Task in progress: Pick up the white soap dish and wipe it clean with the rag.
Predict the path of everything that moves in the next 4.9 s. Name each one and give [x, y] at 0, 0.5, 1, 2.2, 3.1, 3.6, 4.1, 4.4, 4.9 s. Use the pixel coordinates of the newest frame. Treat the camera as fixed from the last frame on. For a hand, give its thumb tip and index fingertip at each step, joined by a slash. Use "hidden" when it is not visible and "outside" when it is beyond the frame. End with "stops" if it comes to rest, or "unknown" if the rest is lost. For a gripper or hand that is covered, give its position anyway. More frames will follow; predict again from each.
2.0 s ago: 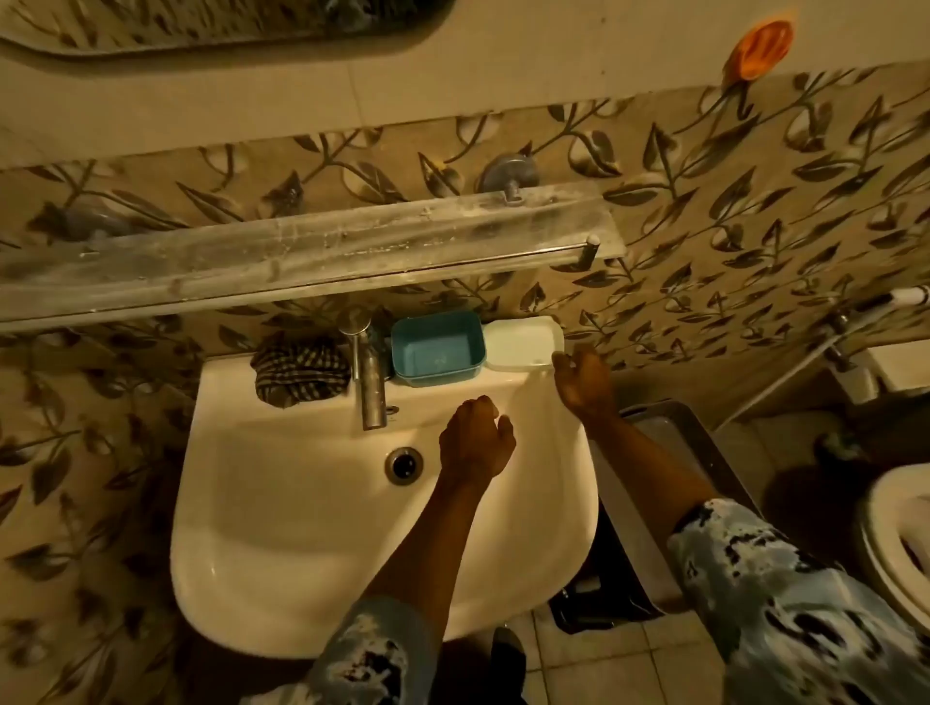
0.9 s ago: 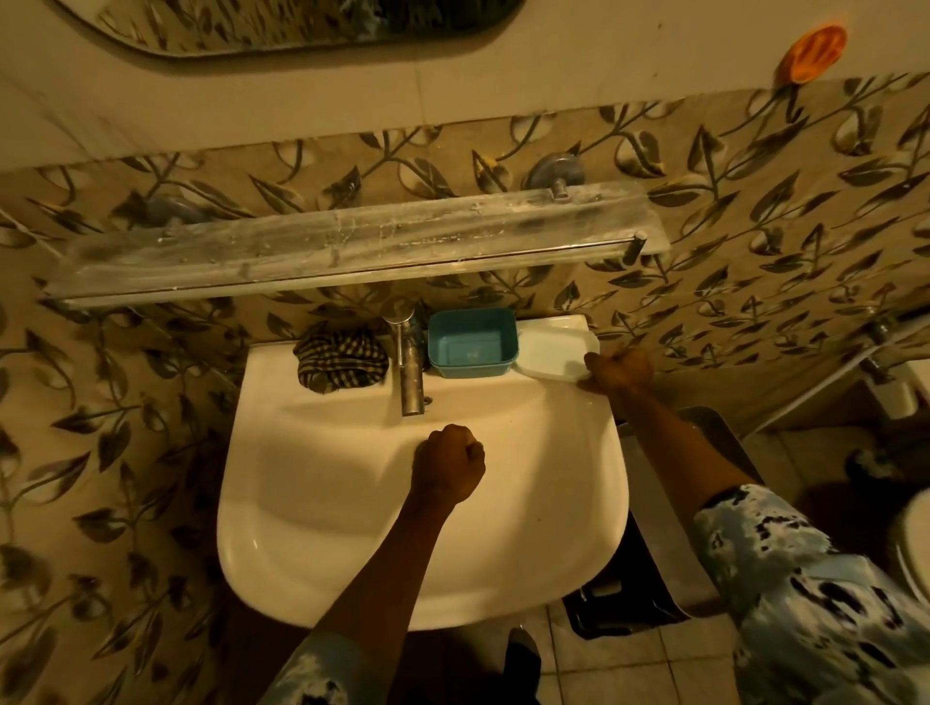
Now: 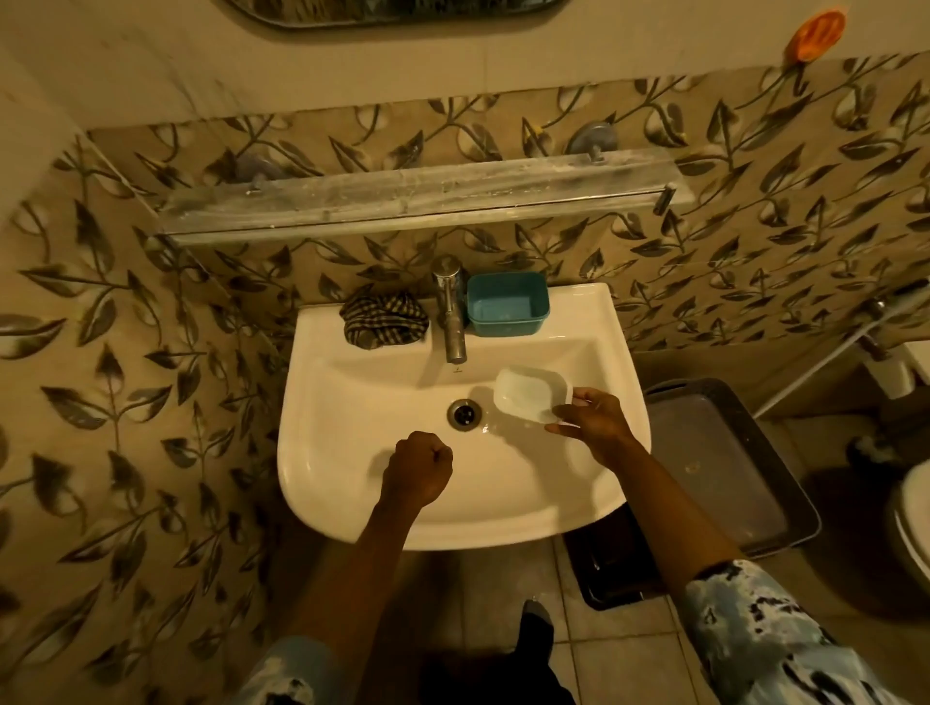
white soap dish: [532, 395] [519, 385] [511, 358] [544, 384] [512, 408] [498, 413] [495, 436] [485, 446] [488, 447]
dark checked rag: [384, 320] [384, 320] [384, 320] [384, 320] [401, 322] [421, 429] [465, 421] [478, 457] [474, 459]
left hand: [443, 448]/[446, 460] [423, 463]/[426, 472] [432, 455]/[436, 463] [432, 453]/[435, 462] [401, 341]/[377, 323] [437, 418]/[432, 420] [461, 447]/[457, 413] [476, 481]/[465, 462] [479, 488]/[464, 475]
right hand: [552, 415]/[556, 403] [529, 409]/[544, 380] [532, 384]/[540, 353] [561, 414]/[560, 383] [530, 431]/[533, 398] [513, 438]/[515, 395] [499, 445]/[491, 408] [499, 430]/[488, 417] [502, 431]/[488, 422]

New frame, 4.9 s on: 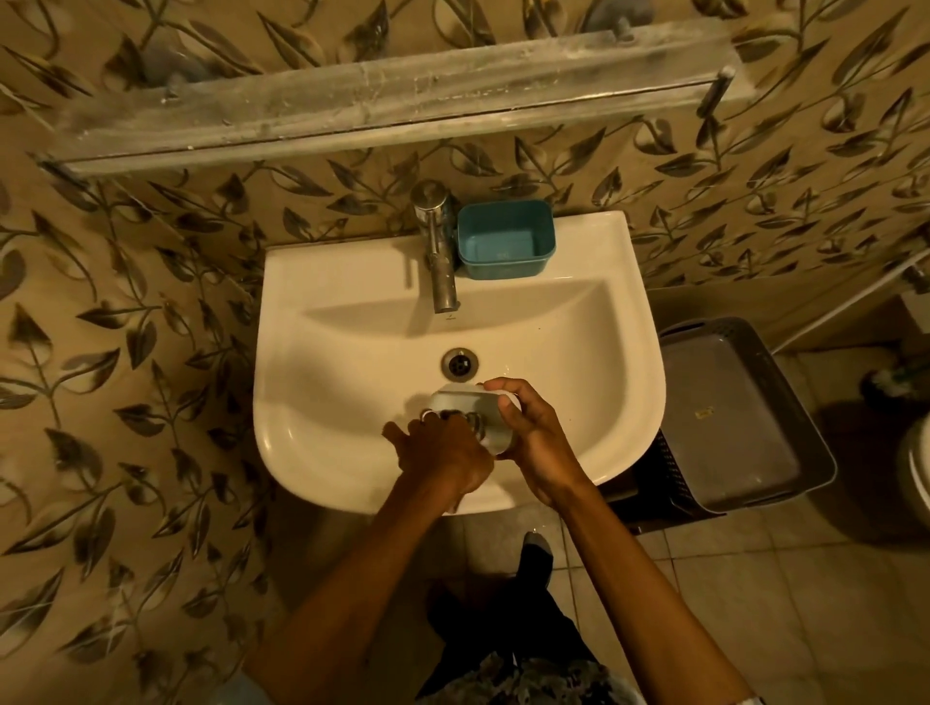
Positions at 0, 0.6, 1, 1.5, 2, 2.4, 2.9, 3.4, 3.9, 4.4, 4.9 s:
white soap dish: [482, 413] [536, 424] [509, 394] [545, 405] [543, 421] [523, 396] [537, 404] [496, 370] [518, 414] [535, 441] [532, 435]
dark checked rag: [468, 422] [495, 402] [546, 446] [522, 402] [516, 381] [533, 444] [508, 376] [537, 394] [458, 398] [475, 421] [486, 409]
left hand: [473, 453]/[458, 438] [485, 375]/[517, 386] [558, 437]/[561, 425] [527, 432]/[509, 403] [513, 409]/[506, 379] [533, 443]/[531, 440] [505, 405]/[512, 365] [526, 430]/[530, 387] [487, 384]/[478, 374] [497, 431]/[466, 399] [481, 404]/[478, 383]
right hand: [498, 394]/[482, 384] [549, 397]/[532, 388] [564, 397]/[542, 394] [579, 385]/[562, 381] [573, 401]/[560, 393] [571, 399]/[555, 386] [537, 402]/[526, 378] [538, 407]/[529, 378] [541, 422]/[523, 401] [547, 400]/[547, 419] [556, 382]/[543, 399]

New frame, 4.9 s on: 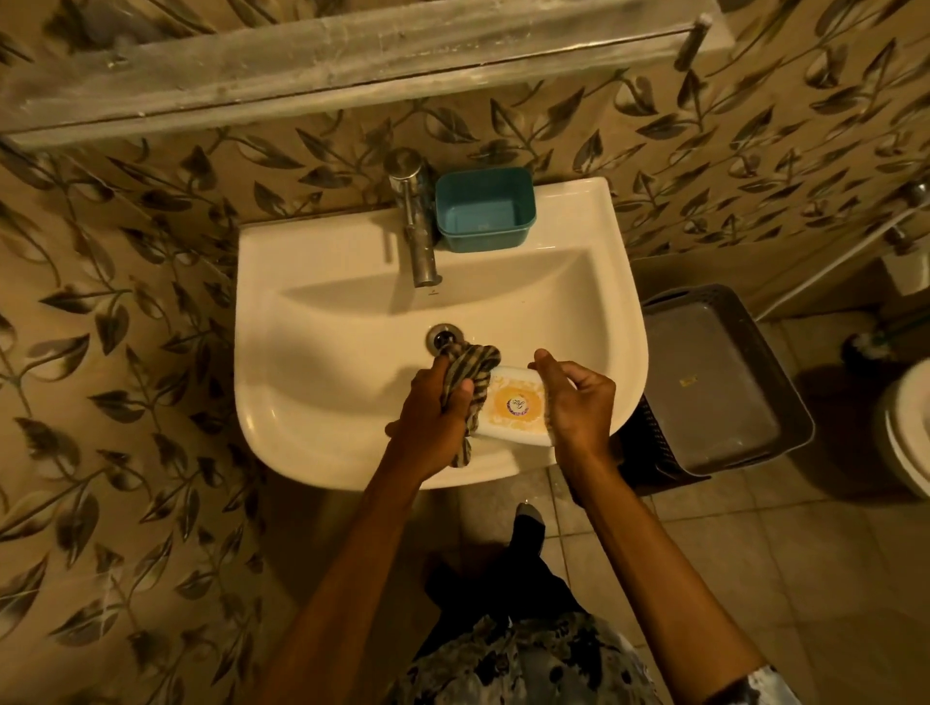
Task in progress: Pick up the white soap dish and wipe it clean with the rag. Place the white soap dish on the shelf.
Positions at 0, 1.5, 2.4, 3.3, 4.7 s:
white soap dish: [516, 406] hidden [535, 350] [554, 324] [282, 75]
dark checked rag: [468, 381] [540, 337] [509, 309] [377, 318] [306, 251]
left hand: [464, 376]/[461, 356] [527, 376]/[541, 344] [507, 320]/[495, 294] [385, 321]/[386, 310] [251, 92]/[225, 68]
right hand: [538, 353]/[525, 369] [551, 307]/[530, 313] [555, 343]/[542, 327] [589, 322]/[580, 311] [320, 81]/[305, 26]

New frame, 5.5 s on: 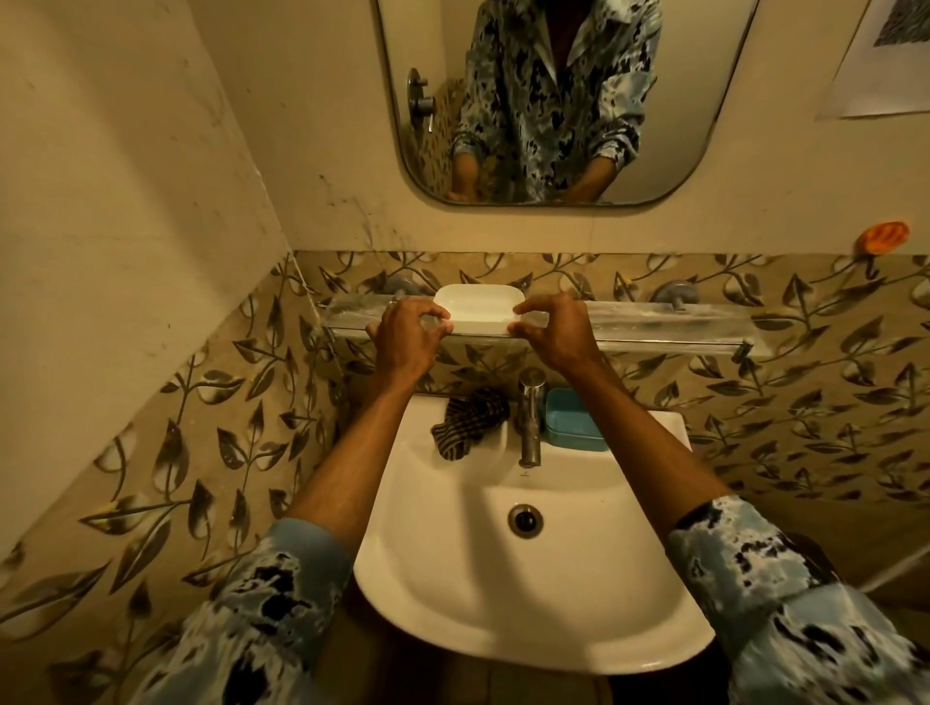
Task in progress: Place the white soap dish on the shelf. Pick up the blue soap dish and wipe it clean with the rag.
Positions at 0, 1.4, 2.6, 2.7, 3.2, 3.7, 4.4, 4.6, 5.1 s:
dark checked rag: [469, 422] [490, 406] [590, 529] [582, 502] [608, 536] [612, 542] [567, 517] [565, 512] [600, 533]
blue soap dish: [574, 420] [608, 442] [588, 494] [587, 512] [600, 502] [599, 502] [604, 558] [598, 543] [582, 504]
left hand: [451, 323]/[449, 314] [491, 427]/[469, 395] [580, 542]/[593, 503] [576, 508]/[581, 477] [600, 553]/[610, 507] [600, 565]/[611, 514] [575, 503]/[567, 483] [569, 499]/[555, 475] [585, 549]/[612, 510]
right hand: [508, 324]/[517, 309] [607, 450]/[606, 454] [602, 514]/[583, 498] [594, 514]/[576, 500] [613, 517]/[596, 500] [612, 519]/[598, 498] [593, 587]/[587, 526] [602, 519]/[589, 512] [587, 572]/[566, 548]

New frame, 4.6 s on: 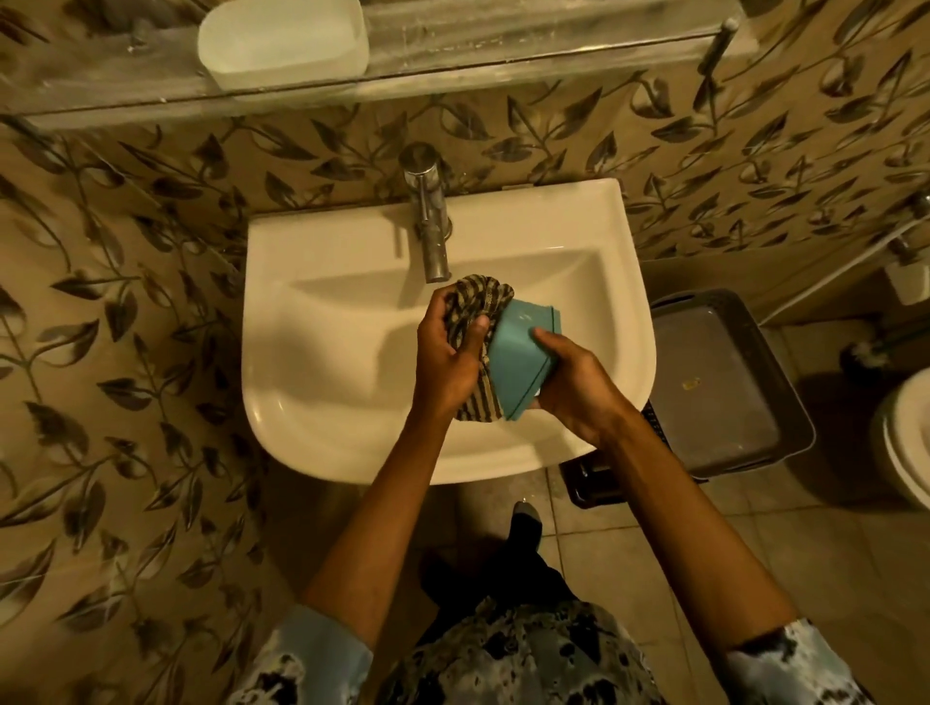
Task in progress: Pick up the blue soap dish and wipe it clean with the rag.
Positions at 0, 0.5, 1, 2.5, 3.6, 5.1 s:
dark checked rag: [478, 334] [518, 354] [509, 382] [482, 336] [526, 366] [445, 323]
blue soap dish: [522, 356] [501, 317] [529, 373] [519, 345] [506, 319] [514, 351]
left hand: [483, 317]/[465, 289] [503, 373]/[532, 322] [502, 379]/[528, 338] [466, 312]/[457, 282] [526, 369]/[542, 324] [432, 294]/[428, 263]
right hand: [522, 333]/[508, 327] [509, 393]/[483, 374] [513, 409]/[494, 400] [512, 365]/[511, 324] [541, 378]/[515, 359] [515, 378]/[510, 319]

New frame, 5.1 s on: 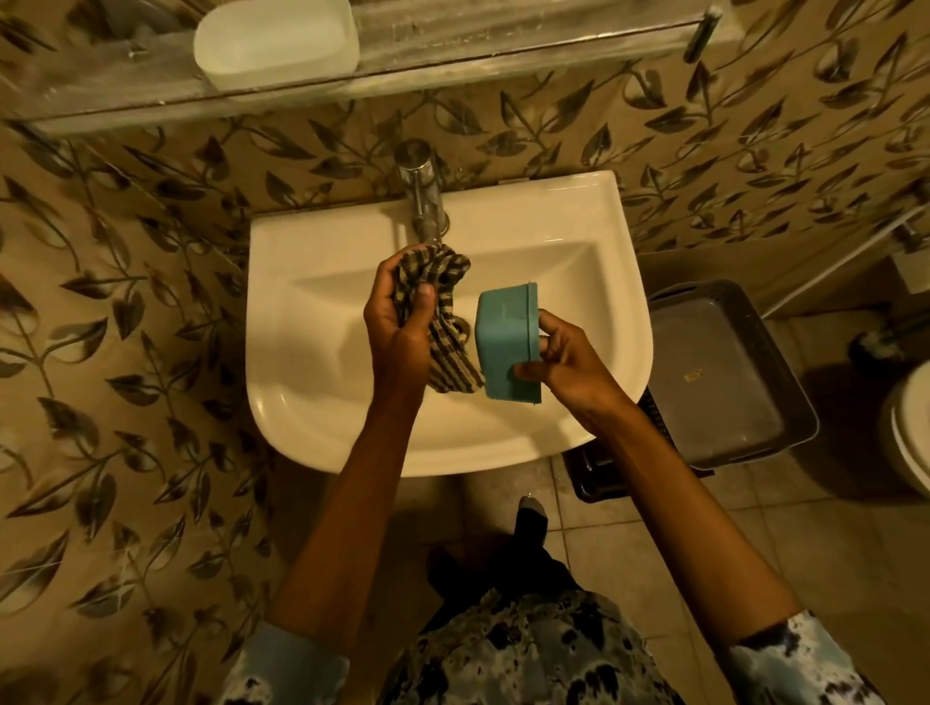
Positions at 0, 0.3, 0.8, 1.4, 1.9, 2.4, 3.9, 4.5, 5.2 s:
dark checked rag: [439, 314] [506, 359] [504, 298] [526, 331] [441, 288] [550, 283] [569, 411] [501, 348] [510, 280]
blue soap dish: [509, 342] [500, 316] [527, 333] [525, 303] [548, 338] [553, 357] [555, 320] [567, 305] [539, 355]
left hand: [426, 286]/[421, 255] [498, 367]/[518, 330] [494, 304]/[499, 268] [522, 344]/[531, 297] [430, 263]/[423, 237] [537, 306]/[564, 264] [552, 412]/[594, 385] [496, 335]/[481, 304] [512, 256]/[526, 227]
right hand: [511, 368]/[504, 310] [495, 370]/[491, 329] [513, 362]/[506, 347] [519, 354]/[510, 347] [592, 322]/[559, 301] [594, 303]/[543, 301] [603, 294]/[536, 307] [626, 276]/[572, 267] [567, 310]/[543, 310]

